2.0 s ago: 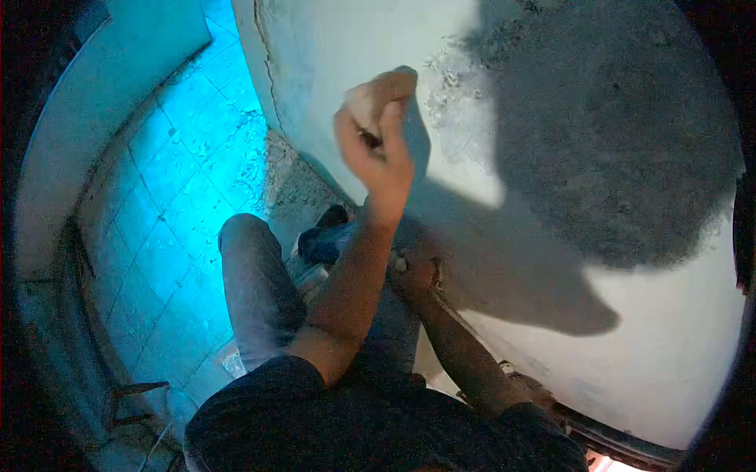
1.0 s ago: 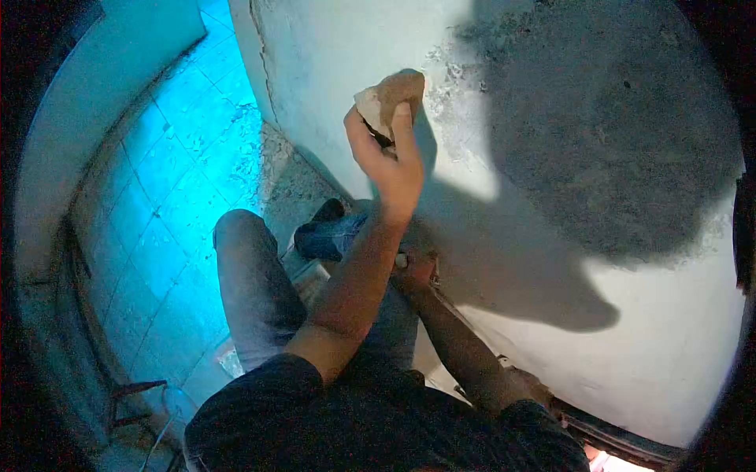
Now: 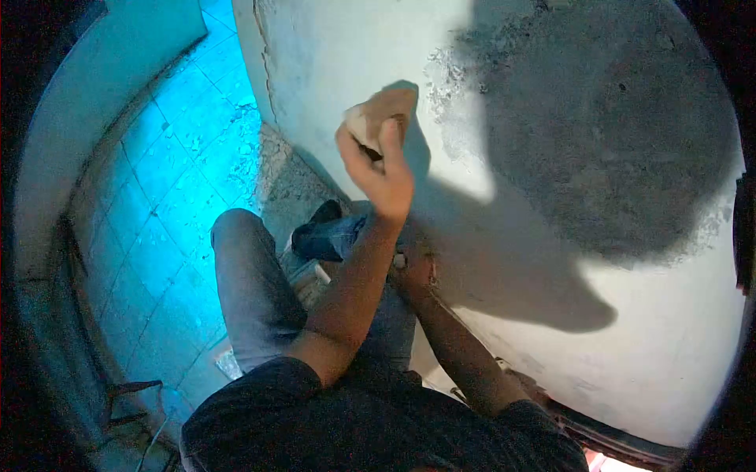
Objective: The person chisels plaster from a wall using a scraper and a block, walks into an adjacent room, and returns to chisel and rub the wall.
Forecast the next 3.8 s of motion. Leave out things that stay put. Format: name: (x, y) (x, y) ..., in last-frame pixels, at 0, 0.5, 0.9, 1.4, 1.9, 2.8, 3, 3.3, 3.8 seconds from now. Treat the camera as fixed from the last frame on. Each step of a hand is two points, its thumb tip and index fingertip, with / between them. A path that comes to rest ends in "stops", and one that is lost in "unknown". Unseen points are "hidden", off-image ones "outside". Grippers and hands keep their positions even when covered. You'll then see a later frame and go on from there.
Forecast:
tan stone block: (380, 114) (371, 121) (382, 121) (372, 125) (395, 125) (385, 119) (381, 111) (326, 118) (277, 191)
metal scraper with wooden handle: (399, 260) (400, 260) (400, 260) (399, 260) (401, 261) (400, 260) (400, 260) (402, 255) (481, 179)
left hand: (387, 125)/(365, 114) (390, 124)/(363, 113) (389, 131)/(366, 121) (390, 130)/(367, 119) (400, 133)/(380, 124) (388, 127)/(365, 119) (389, 114)/(366, 108) (329, 125)/(310, 117) (276, 189)/(272, 185)
right hand: (387, 265)/(400, 252) (385, 262)/(395, 249) (386, 261)/(400, 254) (389, 260)/(402, 248) (385, 263)/(399, 251) (390, 260)/(399, 252) (388, 260)/(399, 248) (390, 253)/(402, 249) (611, 278)/(539, 241)

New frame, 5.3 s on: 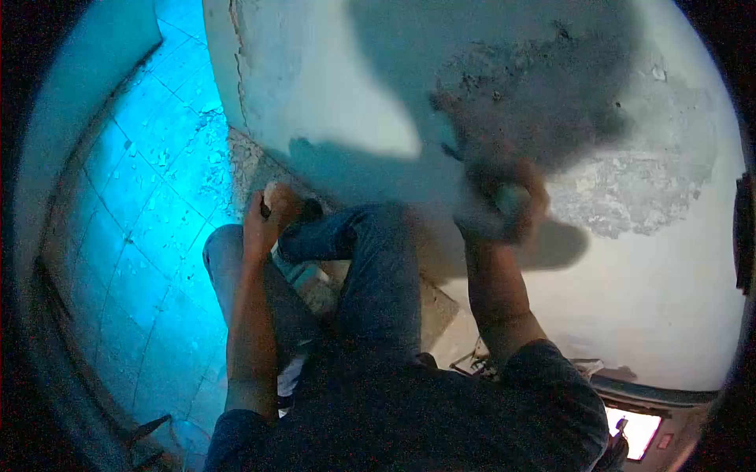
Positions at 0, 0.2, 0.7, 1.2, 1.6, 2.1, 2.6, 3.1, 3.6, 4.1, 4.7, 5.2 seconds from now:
tan stone block: (282, 199) (282, 200) (282, 200) (284, 200) (280, 198) (267, 205) (256, 220) (266, 220) (228, 255) (394, 294) (603, 321) (587, 302)
metal scraper with wooden handle: (475, 163) (473, 171) (486, 172) (473, 171) (444, 155) (468, 150) (448, 148) (459, 177) (525, 223) (526, 153) (493, 136) (511, 145)
left hand: (282, 201)/(274, 198) (279, 200)/(271, 196) (281, 201)/(271, 198) (282, 199)/(271, 192) (281, 202)/(270, 196) (262, 196)/(258, 193) (237, 198)/(255, 195) (258, 203)/(267, 201) (227, 253)/(226, 235) (412, 319)/(379, 280) (560, 322)/(609, 304) (541, 325)/(593, 289)
right hand: (510, 186)/(474, 175) (493, 217)/(466, 196) (504, 210)/(472, 180) (502, 212)/(462, 189) (456, 208)/(441, 194) (500, 203)/(458, 173) (488, 153)/(463, 157) (421, 194)/(438, 193) (492, 242)/(529, 240) (512, 145)/(517, 185) (467, 150)/(475, 164) (492, 155)/(496, 185)

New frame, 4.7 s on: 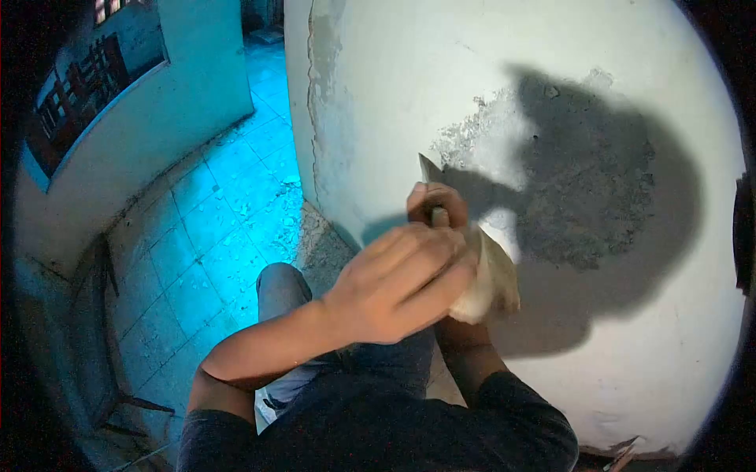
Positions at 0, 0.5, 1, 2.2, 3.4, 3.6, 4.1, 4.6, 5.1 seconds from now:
tan stone block: (484, 277) (466, 262) (442, 262) (343, 266) (311, 268) (305, 271) (333, 275) (353, 231) (464, 294)
metal scraper with wooden handle: (431, 184) (438, 186) (429, 188) (392, 251) (479, 207) (470, 188) (468, 170) (461, 174) (457, 174)
left hand: (443, 276)/(463, 247) (435, 285)/(449, 239) (412, 276)/(418, 243) (297, 260)/(325, 250) (289, 289)/(304, 278) (284, 293)/(302, 276) (314, 289)/(330, 275) (328, 248)/(344, 230) (448, 332)/(436, 282)
right hand: (413, 194)/(422, 203) (427, 194)/(429, 212) (414, 194)/(425, 203) (360, 259)/(355, 224) (475, 217)/(482, 202) (478, 192)/(489, 187) (461, 183)/(464, 189) (449, 191)/(448, 200) (450, 192)/(446, 201)

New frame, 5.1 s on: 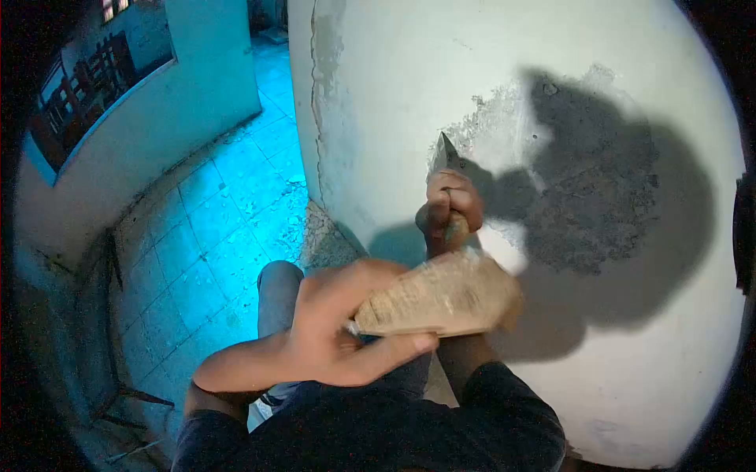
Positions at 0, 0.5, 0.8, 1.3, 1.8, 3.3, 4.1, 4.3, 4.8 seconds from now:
tan stone block: (443, 297) (440, 245) (432, 263) (426, 264) (439, 285) (422, 250) (427, 270) (435, 293) (440, 297)
left hand: (425, 335)/(415, 283) (431, 292)/(413, 258) (423, 309)/(405, 271) (413, 296)/(395, 266) (424, 323)/(407, 287) (418, 293)/(399, 264) (415, 300)/(398, 268) (424, 316)/(411, 283) (423, 311)/(406, 281)
right hand: (440, 193)/(438, 203) (435, 187)/(436, 199) (436, 185)/(436, 198) (427, 178)/(430, 196) (438, 193)/(437, 207) (414, 187)/(421, 196) (424, 192)/(425, 200) (429, 201)/(429, 209) (430, 194)/(430, 204)

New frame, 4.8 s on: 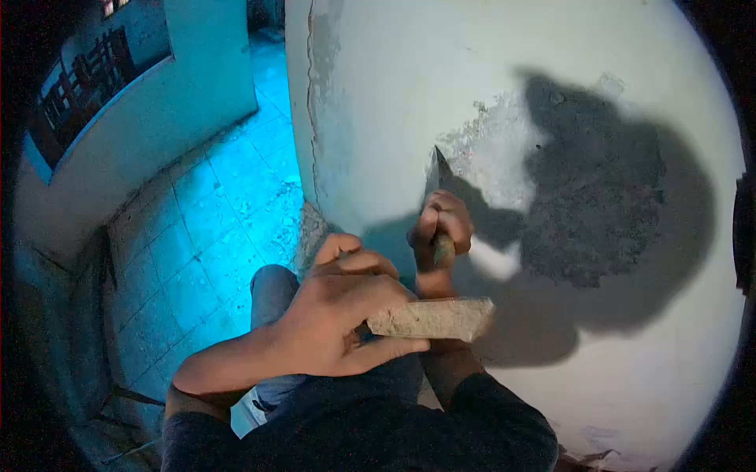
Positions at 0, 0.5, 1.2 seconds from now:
tan stone block: (433, 319) (434, 324) (406, 287)
left hand: (415, 333)/(398, 302) (408, 328)/(389, 298) (390, 315)/(367, 291)
right hand: (426, 205)/(426, 216) (422, 204)/(425, 216) (401, 198)/(415, 216)

